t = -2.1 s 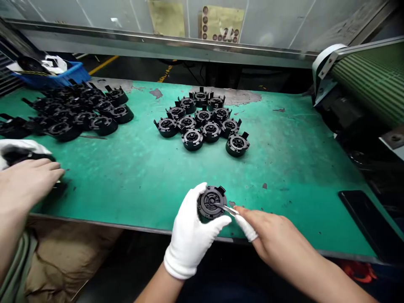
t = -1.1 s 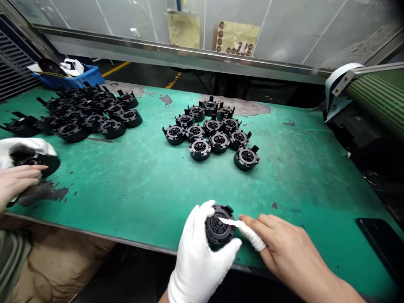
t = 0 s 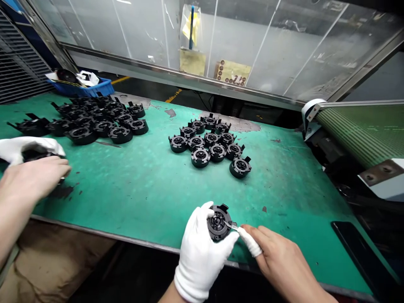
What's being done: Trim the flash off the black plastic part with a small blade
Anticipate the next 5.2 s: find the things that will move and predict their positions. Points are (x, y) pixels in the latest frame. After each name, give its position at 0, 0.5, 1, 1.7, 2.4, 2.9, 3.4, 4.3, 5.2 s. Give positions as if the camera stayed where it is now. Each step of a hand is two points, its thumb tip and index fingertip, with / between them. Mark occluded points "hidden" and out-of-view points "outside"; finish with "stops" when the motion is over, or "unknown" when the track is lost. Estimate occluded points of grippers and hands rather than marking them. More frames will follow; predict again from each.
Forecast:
round black plastic part: (218, 222) (222, 227) (225, 222) (227, 229) (227, 230) (227, 230) (213, 223) (220, 224) (215, 225)
small metal trimming blade: (234, 227) (244, 235) (240, 226) (242, 246) (242, 248) (240, 244) (245, 233) (232, 220) (237, 233)
left hand: (230, 233)/(214, 211) (223, 246)/(229, 208) (225, 239)/(231, 210) (242, 247)/(226, 214) (242, 247)/(228, 217) (242, 248)/(229, 209) (224, 243)/(203, 197) (228, 231)/(214, 202) (223, 242)/(211, 198)
right hand: (256, 242)/(243, 231) (260, 240)/(248, 233) (260, 232)/(246, 224) (266, 266)/(240, 250) (266, 267)/(240, 250) (262, 258)/(243, 255) (262, 242)/(243, 230) (249, 230)/(235, 216) (257, 247)/(237, 233)

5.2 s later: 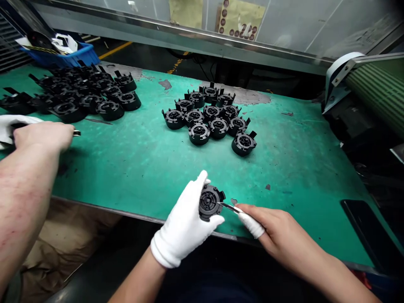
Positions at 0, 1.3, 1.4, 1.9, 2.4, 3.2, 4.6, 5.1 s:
round black plastic part: (210, 202) (212, 202) (210, 200) (204, 199) (202, 199) (197, 186) (209, 233) (221, 234)
small metal trimming blade: (234, 209) (225, 211) (227, 210) (217, 225) (207, 234) (221, 195) (240, 240) (234, 243)
left hand: (218, 217)/(206, 175) (217, 219)/(219, 179) (219, 212)/(213, 182) (216, 206)/(197, 181) (217, 209)/(195, 184) (212, 202)/(188, 165) (200, 245)/(194, 204) (215, 235)/(219, 216)
right hand: (253, 222)/(233, 209) (249, 217)/(230, 218) (242, 223)/(228, 223) (214, 246)/(207, 258) (212, 242)/(206, 265) (234, 203)/(222, 195) (220, 249)/(211, 218) (245, 247)/(239, 276)

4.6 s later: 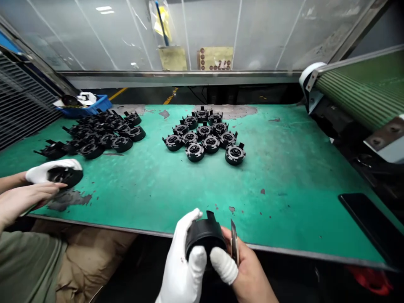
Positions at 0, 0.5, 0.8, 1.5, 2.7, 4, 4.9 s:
round black plastic part: (206, 238) (221, 240) (220, 240) (221, 242) (206, 246) (204, 249) (202, 252)
small metal trimming blade: (234, 242) (235, 249) (234, 246) (252, 249) (223, 249) (220, 244) (218, 240)
left hand: (196, 247)/(193, 215) (216, 242)/(218, 224) (217, 244)/(216, 225) (215, 241)/(217, 224) (213, 248)/(208, 228) (212, 249)/(211, 247) (210, 253)/(212, 258)
right hand: (215, 250)/(210, 226) (245, 252)/(243, 281) (242, 248)/(235, 270) (248, 254)/(237, 261) (230, 248)/(222, 274) (225, 245)/(222, 264) (223, 245)/(220, 263)

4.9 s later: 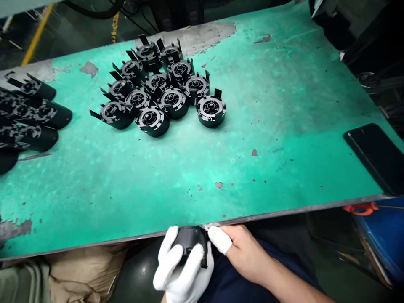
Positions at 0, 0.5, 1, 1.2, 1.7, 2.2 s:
round black plastic part: (190, 247) (190, 246) (199, 258) (205, 267) (223, 251) (217, 249)
small metal trimming blade: (206, 228) (206, 228) (233, 226) (235, 234) (254, 201) (244, 204)
right hand: (212, 234)/(212, 251) (211, 233)/(207, 247) (233, 245)/(218, 241) (232, 254)/(226, 258) (250, 221)/(245, 238) (239, 222)/(238, 237)

